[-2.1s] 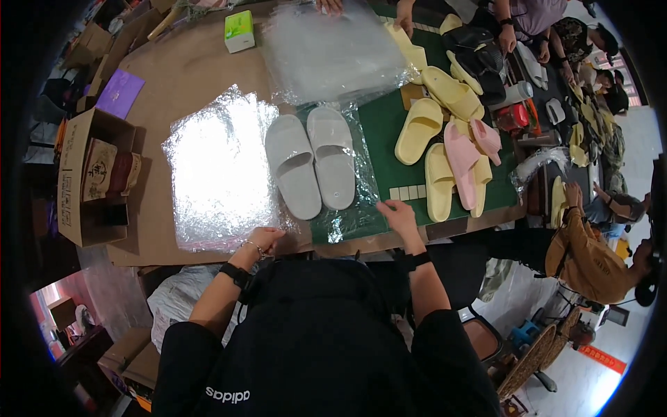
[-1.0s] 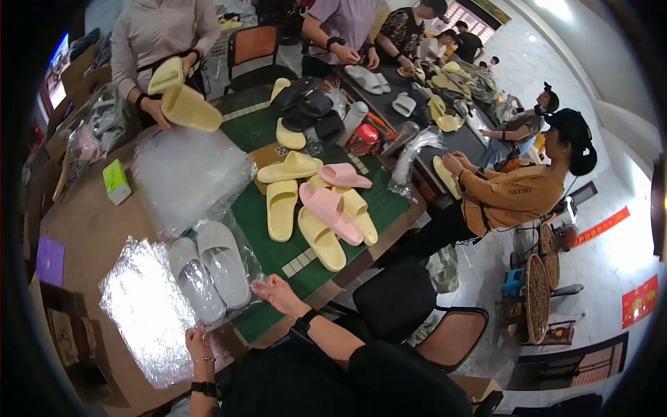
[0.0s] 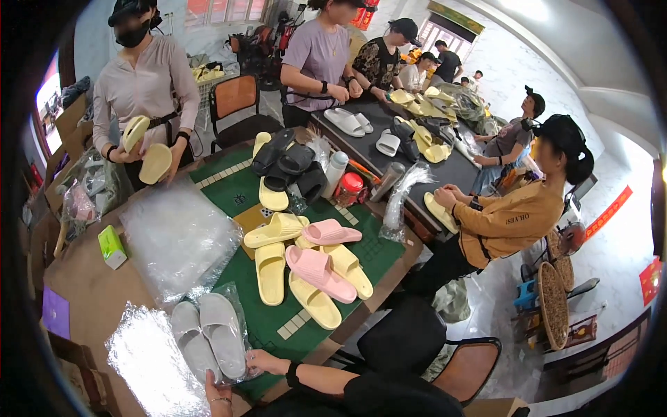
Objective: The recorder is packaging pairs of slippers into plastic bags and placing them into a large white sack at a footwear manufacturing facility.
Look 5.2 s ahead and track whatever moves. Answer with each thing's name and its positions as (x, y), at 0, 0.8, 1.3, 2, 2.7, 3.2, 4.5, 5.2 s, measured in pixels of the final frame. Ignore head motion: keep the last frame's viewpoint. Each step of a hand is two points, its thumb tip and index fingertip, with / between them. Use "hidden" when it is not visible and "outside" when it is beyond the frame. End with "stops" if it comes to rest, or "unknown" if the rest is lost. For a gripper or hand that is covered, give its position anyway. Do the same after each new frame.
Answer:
bagged pair of grey slippers: (210, 337) (172, 357) hidden outside hidden hidden hidden hidden
left hand: (205, 371)/(213, 368) (187, 412)/(187, 404) unknown
right hand: (246, 365)/(248, 364) (231, 405)/(222, 395) outside unknown

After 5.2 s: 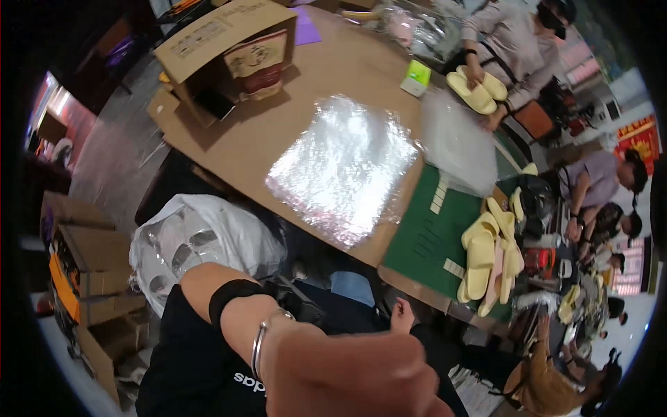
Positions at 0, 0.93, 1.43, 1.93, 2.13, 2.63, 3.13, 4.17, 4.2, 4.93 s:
yellow slipper: (479, 265) (479, 265) (480, 228) (462, 227) (450, 233) (428, 224) (428, 224) (384, 264) (384, 263) (374, 203)
yellow slipper: hidden hidden hidden (502, 229) (487, 233) (459, 226) (465, 216) (422, 243) (422, 242) (414, 203)
clear plastic bag: hidden hidden hidden hidden hidden (354, 173) (354, 173) (388, 191) (389, 190) (396, 198)
left hand: outside (269, 138)/(258, 125) (237, 120)/(227, 108) (242, 127)/(237, 114) (279, 128)/(278, 112) (346, 219)/(362, 190) (329, 222)/(347, 198) (376, 208)/(390, 197) (377, 208)/(391, 198) (400, 233)/(418, 226)
right hand: (398, 305)/(400, 299) (493, 269)/(501, 268) (511, 249)/(518, 245) (488, 241)/(506, 240) (477, 244)/(502, 241) (446, 245)/(458, 239) (453, 230)/(458, 225) (409, 265)/(413, 257) (407, 264)/(412, 256) (393, 208)/(398, 208)

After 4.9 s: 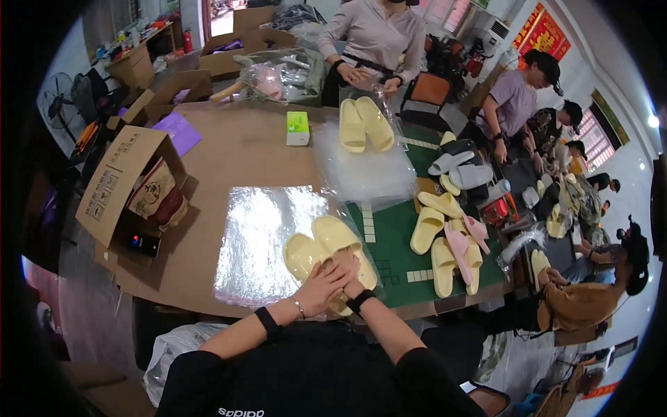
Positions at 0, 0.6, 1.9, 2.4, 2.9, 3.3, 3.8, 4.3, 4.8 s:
yellow slipper: (311, 267) (292, 238) (286, 240) (290, 233) (286, 227) (284, 226) (284, 224) (285, 227) (287, 228)
yellow slipper: (343, 248) (324, 235) (324, 227) stops
clear plastic bag: (325, 253) (303, 243) (299, 247) (303, 247) (301, 244) stops
left hand: (338, 288)/(351, 273) (293, 292)/(296, 269) (311, 295)/(315, 269) (308, 278)/(313, 258) (307, 282)/(313, 256) (308, 269)/(307, 249) (305, 263)/(308, 249) (302, 288)/(297, 263) (240, 280)/(245, 291)
right hand: (328, 263)/(332, 259) (320, 296)/(324, 278) (328, 289)/(327, 296) (333, 290)/(333, 300) (337, 293)/(336, 302) (340, 295)/(339, 302) (342, 292)/(341, 301) (340, 292)/(339, 298) (343, 266)/(335, 272)

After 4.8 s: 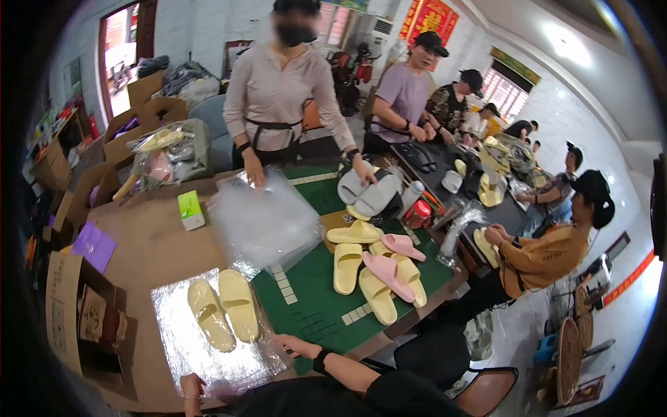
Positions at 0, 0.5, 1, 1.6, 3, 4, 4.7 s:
left hand: (195, 374)/(203, 382) (201, 362)/(209, 368) (195, 358)/(204, 364) (200, 363)/(208, 363) (204, 376)/(205, 372) (212, 377)/(212, 373) (212, 368)/(217, 373)
right hand: (274, 336)/(273, 340) (267, 343)/(274, 351) (271, 345)/(276, 346) (271, 341)/(271, 345) (281, 341)/(277, 340) (280, 349)/(275, 345) (287, 336)/(288, 342)

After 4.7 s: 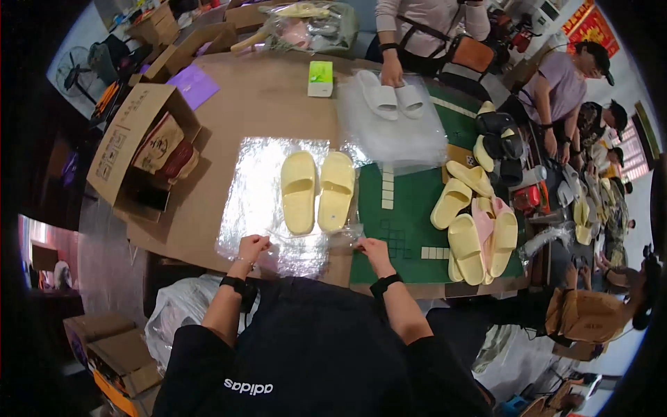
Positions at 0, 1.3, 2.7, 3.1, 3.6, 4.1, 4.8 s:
yellow slipper: (336, 191) (336, 191) (336, 191) (336, 191) (339, 212) stops
left hand: (267, 237)/(268, 243) (306, 250)/(314, 238) (271, 249)/(278, 245) (265, 246)/(266, 239) (314, 234)/(296, 213) (316, 221)/(295, 212) (311, 215)/(298, 211)
right hand: (360, 239)/(357, 245) (350, 248)/(360, 241) (349, 260)/(346, 253) (348, 256)/(349, 256) (357, 264)/(359, 254) (375, 276)/(378, 272) (378, 275)/(376, 272)

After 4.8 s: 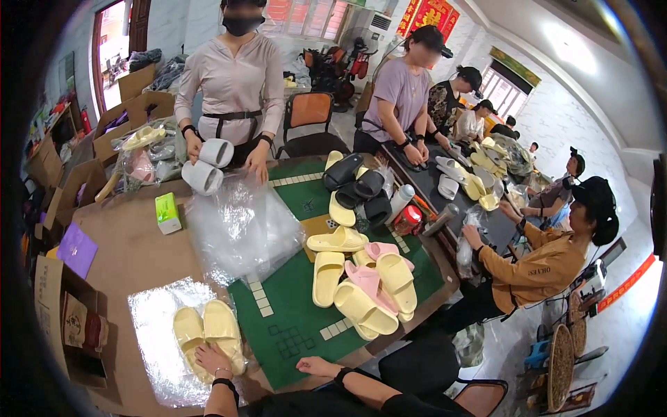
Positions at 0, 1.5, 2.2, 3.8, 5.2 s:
yellow slipper: (193, 342) (191, 342) (192, 340) (159, 362) hidden
yellow slipper: (223, 336) (222, 334) (224, 334) (171, 352) hidden
clear plastic bag: (208, 339) (204, 340) (206, 338) (173, 348) hidden
left hand: (213, 345)/(202, 345) (210, 347)/(196, 349) (210, 344)/(198, 348) (184, 372)/(174, 366) outside
right hand: (299, 368)/(298, 366) (240, 375)/(240, 358) (237, 363)/(242, 360) (221, 392)/(208, 384) outside

